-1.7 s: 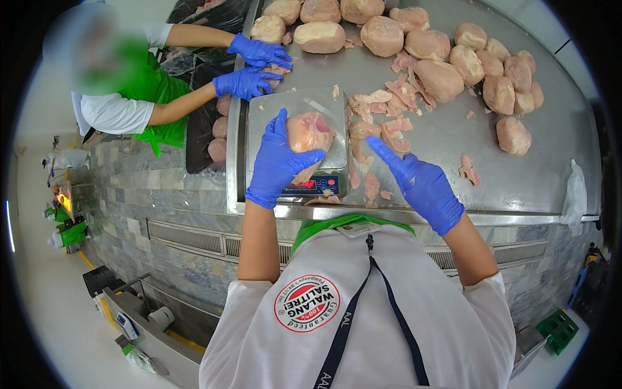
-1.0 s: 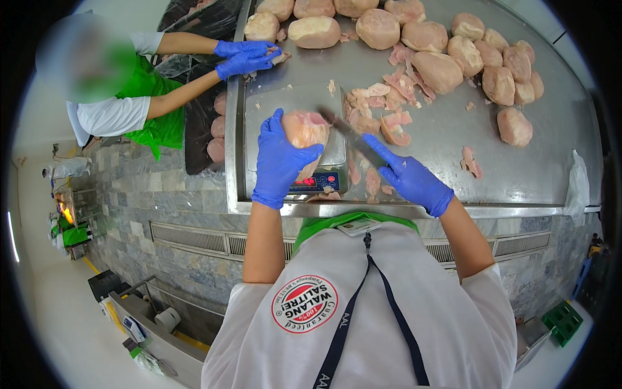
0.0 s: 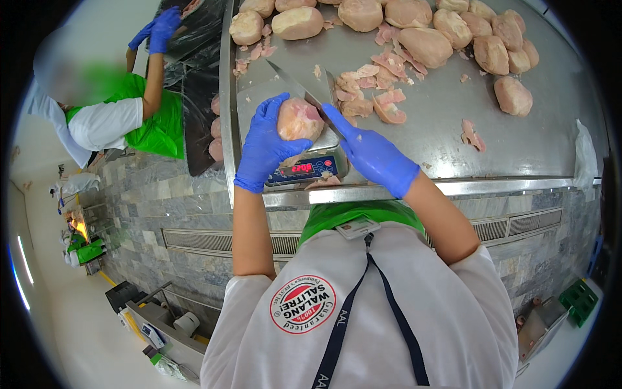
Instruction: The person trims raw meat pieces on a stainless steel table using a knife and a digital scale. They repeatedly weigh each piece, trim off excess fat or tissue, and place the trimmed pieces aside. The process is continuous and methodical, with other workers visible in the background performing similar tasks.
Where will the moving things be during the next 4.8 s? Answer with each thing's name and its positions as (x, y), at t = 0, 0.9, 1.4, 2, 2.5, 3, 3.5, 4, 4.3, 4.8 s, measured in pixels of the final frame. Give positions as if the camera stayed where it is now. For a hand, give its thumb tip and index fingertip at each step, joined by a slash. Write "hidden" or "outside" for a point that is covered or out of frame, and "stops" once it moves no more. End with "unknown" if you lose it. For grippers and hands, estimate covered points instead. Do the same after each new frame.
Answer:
large kitchen knife with black handle: (313, 101) (359, 107) (332, 115) (346, 110) (311, 106) (337, 106) (327, 118) (375, 78) (407, 102) (340, 131)
rounded raw meat piece: (298, 123) (286, 130) (291, 121) (291, 121) (292, 123) (293, 122) (296, 123) (289, 124) (289, 124) (283, 132)
left hand: (309, 143)/(286, 96) (263, 111)/(250, 82) (297, 131)/(274, 94) (304, 131)/(267, 94) (307, 132)/(269, 95) (304, 138)/(275, 96) (306, 138)/(276, 94) (290, 149)/(240, 91) (256, 143)/(227, 112) (279, 147)/(258, 126)
right hand: (350, 145)/(330, 108) (387, 149)/(375, 111) (384, 157)/(359, 118) (378, 151)/(356, 115) (353, 147)/(325, 110) (368, 150)/(349, 112) (353, 152)/(336, 113) (404, 130)/(399, 94) (423, 151)/(430, 118) (367, 168)/(356, 134)

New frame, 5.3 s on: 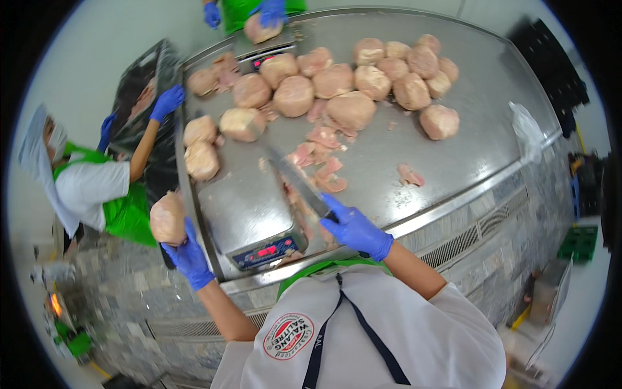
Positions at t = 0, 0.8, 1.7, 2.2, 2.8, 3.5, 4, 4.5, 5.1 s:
large kitchen knife with black handle: (307, 192) (449, 165) (390, 132) (296, 142) (260, 213) (242, 215) (241, 206) (238, 196) (227, 177)
rounded raw meat piece: (439, 122) (439, 122) (353, 167) (259, 213) (229, 222) (227, 207) (239, 203) (242, 198) (254, 213)
left hand: (169, 239)/(173, 219) (357, 157)/(353, 144) (342, 166)/(358, 163) (219, 193)/(231, 175) (258, 215)/(214, 194) (249, 201)/(222, 176) (254, 203)/(235, 175) (262, 202)/(243, 169) (268, 219)/(257, 176)
right hand: (326, 222)/(323, 192) (457, 187)/(456, 170) (384, 163)/(385, 144) (291, 178)/(294, 156) (300, 221)/(295, 191) (282, 215)/(270, 178) (275, 205)/(267, 163) (272, 199)/(267, 163) (259, 183)/(259, 160)

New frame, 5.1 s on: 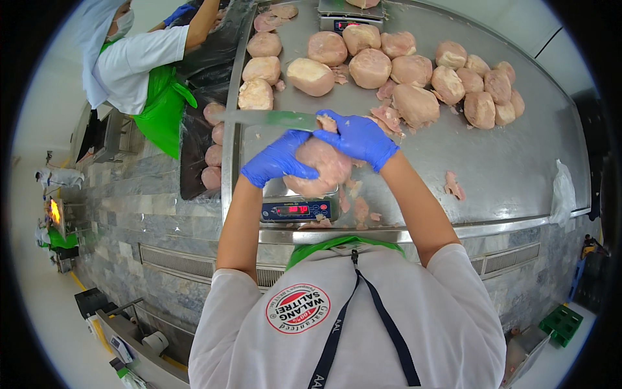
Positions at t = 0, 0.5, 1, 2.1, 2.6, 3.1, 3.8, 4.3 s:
large kitchen knife with black handle: (287, 121) (304, 170) (295, 127) (370, 127) (321, 163) (274, 158) (265, 140) (344, 105)
rounded raw meat piece: (318, 165) (308, 161) (313, 164) (290, 153) (285, 148) (287, 151) (294, 152) (297, 154)
left hand: (318, 177)/(318, 130) (300, 147)/(286, 133) (306, 143)/(297, 126) (306, 155)/(269, 135) (285, 159)/(258, 131) (287, 163)/(275, 129) (288, 172)/(274, 127) (292, 168)/(272, 139)
right hand: (320, 138)/(325, 115) (346, 185)/(350, 145) (330, 154)/(338, 135) (379, 152)/(383, 132) (357, 183)/(366, 138) (314, 168)/(310, 127) (306, 153)/(304, 119) (337, 134)/(351, 110)

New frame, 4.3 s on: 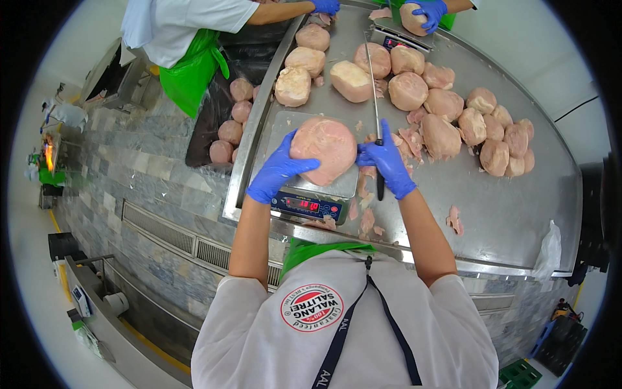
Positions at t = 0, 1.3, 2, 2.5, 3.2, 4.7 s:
large kitchen knife with black handle: (376, 117) (386, 153) (357, 163) (353, 147) (376, 148) (366, 161)
rounded raw meat piece: (323, 151) (324, 159) (333, 160) (333, 160) (331, 156) (319, 158)
left hand: (316, 163)/(300, 130) (294, 153)/(276, 95) (346, 172)/(324, 128) (343, 167)/(317, 123) (336, 168)/(317, 115) (313, 177)/(308, 121)
right hand: (364, 142)/(380, 124) (408, 204)/(406, 176) (387, 219)/(374, 185) (376, 201)/(363, 164) (391, 202)/(385, 163) (385, 213)/(378, 175)

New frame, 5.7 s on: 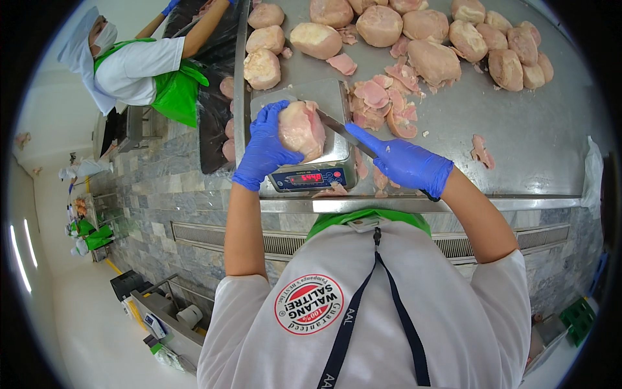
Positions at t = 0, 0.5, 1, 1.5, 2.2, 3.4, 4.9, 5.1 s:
large kitchen knife with black handle: (348, 134) (353, 136) (346, 108) (328, 116) (318, 94) (332, 117) (327, 121) (317, 121)
rounded raw meat piece: (299, 131) (296, 130) (319, 127) (321, 128) (323, 129) (313, 133) (305, 132) (303, 135)
left hand: (302, 152)/(287, 104) (307, 143)/(269, 109) (342, 148)/(286, 109) (338, 146)/(297, 104) (339, 149)/(301, 101) (327, 131)/(297, 104) (321, 139)/(280, 104) (317, 147)/(276, 103)
right hand: (383, 161)/(352, 125) (385, 157)/(356, 126) (396, 159)/(368, 121) (382, 159)/(350, 129) (356, 133)/(329, 98) (351, 139)/(331, 104) (376, 176)/(356, 143) (366, 163)/(354, 137)

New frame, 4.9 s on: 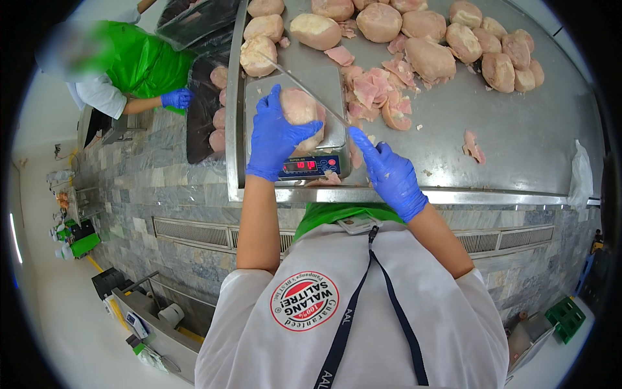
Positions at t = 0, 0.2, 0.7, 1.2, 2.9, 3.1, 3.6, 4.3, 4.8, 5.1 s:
large kitchen knife with black handle: (326, 108) (316, 107) (294, 126) (277, 116) (281, 61) (427, 108) (486, 81) (415, 46) (340, 53) (347, 71)
rounded raw meat piece: (300, 120) (299, 123) (294, 115) (295, 115) (201, 132) (219, 112) hidden hidden hidden hidden
large raw meat piece: (430, 59) (430, 59) (430, 59) (430, 59) (430, 59) (430, 59) (432, 59) (372, 83) (296, 103) (295, 103)
left hand: (318, 126)/(278, 90) (314, 135)/(274, 88) (306, 135)/(275, 100) (302, 137)/(276, 93) (196, 137)/(200, 126) (196, 103)/(191, 97) (424, 50)/(417, 52) (369, 124)/(384, 111) (266, 112)/(254, 99) (286, 133)/(273, 119)
right hand: (372, 165)/(355, 130) (363, 152)/(353, 124) (337, 141)/(345, 104) (323, 132)/(329, 95) (290, 127)/(308, 77) (395, 132)/(424, 113) (461, 88)/(477, 88) (393, 78)/(397, 60) (338, 97)/(341, 71) (338, 110)/(349, 86)

